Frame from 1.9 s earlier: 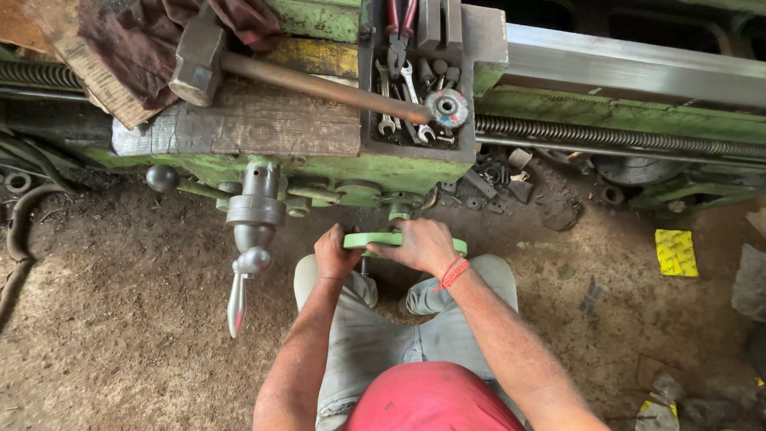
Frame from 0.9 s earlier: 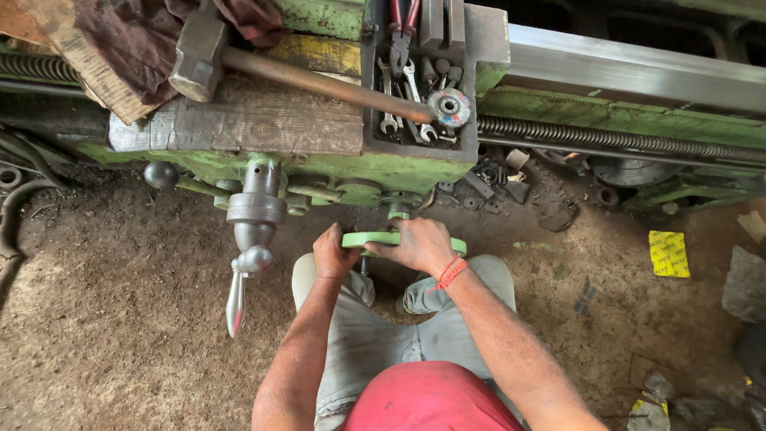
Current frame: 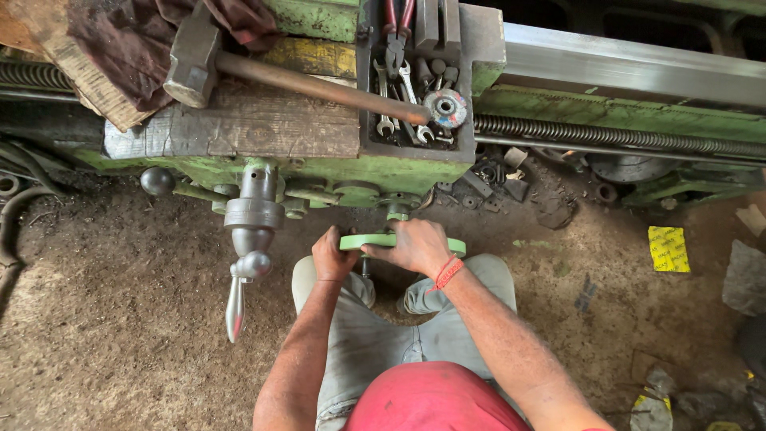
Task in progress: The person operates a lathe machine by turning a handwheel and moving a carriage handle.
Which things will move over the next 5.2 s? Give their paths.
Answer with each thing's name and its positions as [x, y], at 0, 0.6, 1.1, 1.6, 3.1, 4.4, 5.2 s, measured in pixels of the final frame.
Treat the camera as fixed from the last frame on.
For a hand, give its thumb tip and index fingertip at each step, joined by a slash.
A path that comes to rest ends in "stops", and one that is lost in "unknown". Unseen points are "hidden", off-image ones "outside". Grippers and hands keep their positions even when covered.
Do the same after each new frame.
left hand: [356, 234]/[341, 238] [355, 234]/[341, 239] [358, 236]/[341, 239] [356, 239]/[342, 239] [355, 246]/[344, 232] [373, 245]/[344, 212] [382, 244]/[358, 218]
right hand: [364, 253]/[394, 230] [362, 253]/[391, 232] [363, 253]/[391, 233] [363, 253]/[393, 237] [358, 250]/[394, 240] [366, 239]/[380, 204] [413, 248]/[430, 242]

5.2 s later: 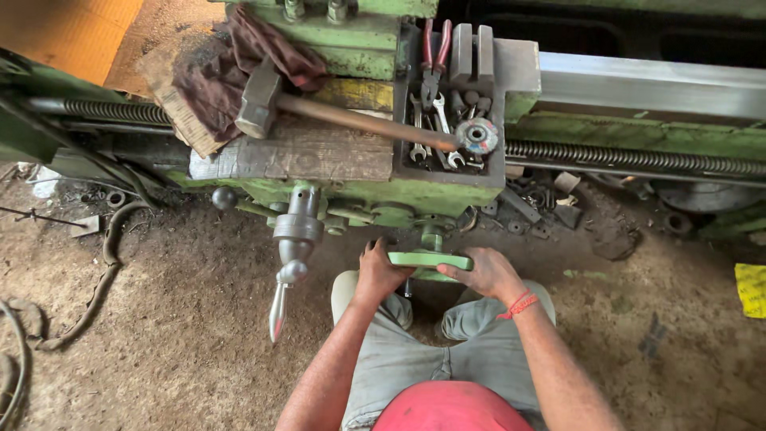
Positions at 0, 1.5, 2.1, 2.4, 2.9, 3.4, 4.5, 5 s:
right hand: [440, 270]/[461, 266] [431, 273]/[461, 272] [428, 273]/[460, 271] [428, 272]/[457, 269] [427, 272]/[452, 265] [426, 272]/[451, 262] [421, 270]/[448, 262] [419, 271]/[447, 261]

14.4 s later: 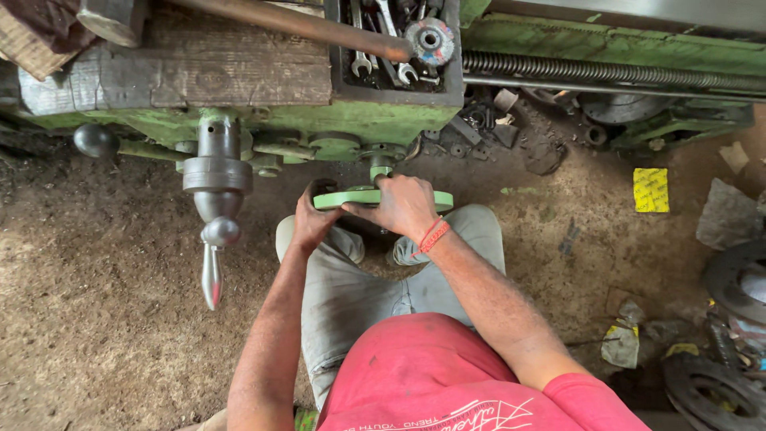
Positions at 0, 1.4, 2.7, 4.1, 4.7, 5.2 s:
left hand: [344, 206]/[333, 185] [342, 199]/[311, 182] [340, 204]/[326, 193] stops
right hand: [345, 210]/[386, 196] [378, 206]/[399, 196] [408, 204]/[419, 186] [400, 207]/[416, 192] stops

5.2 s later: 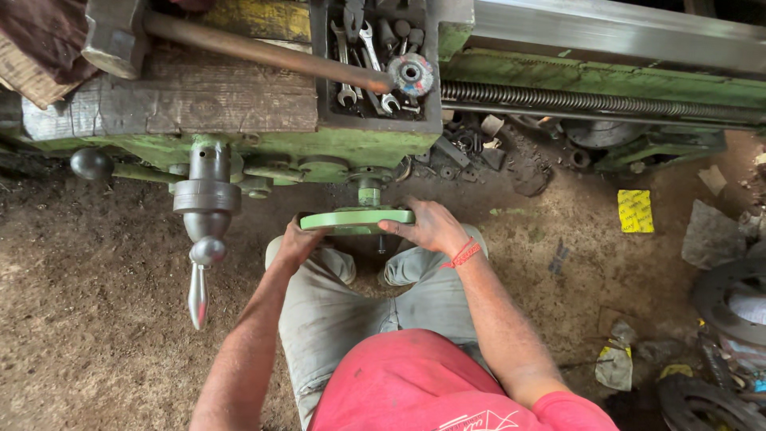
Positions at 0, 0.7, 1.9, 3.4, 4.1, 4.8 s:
green lathe handwheel: [358, 221] [356, 221] [371, 223] stops
right hand: [382, 227]/[403, 209] [361, 229]/[378, 213] [339, 234]/[373, 225] [334, 235]/[365, 222] [333, 235]/[362, 222] [331, 234]/[359, 219]

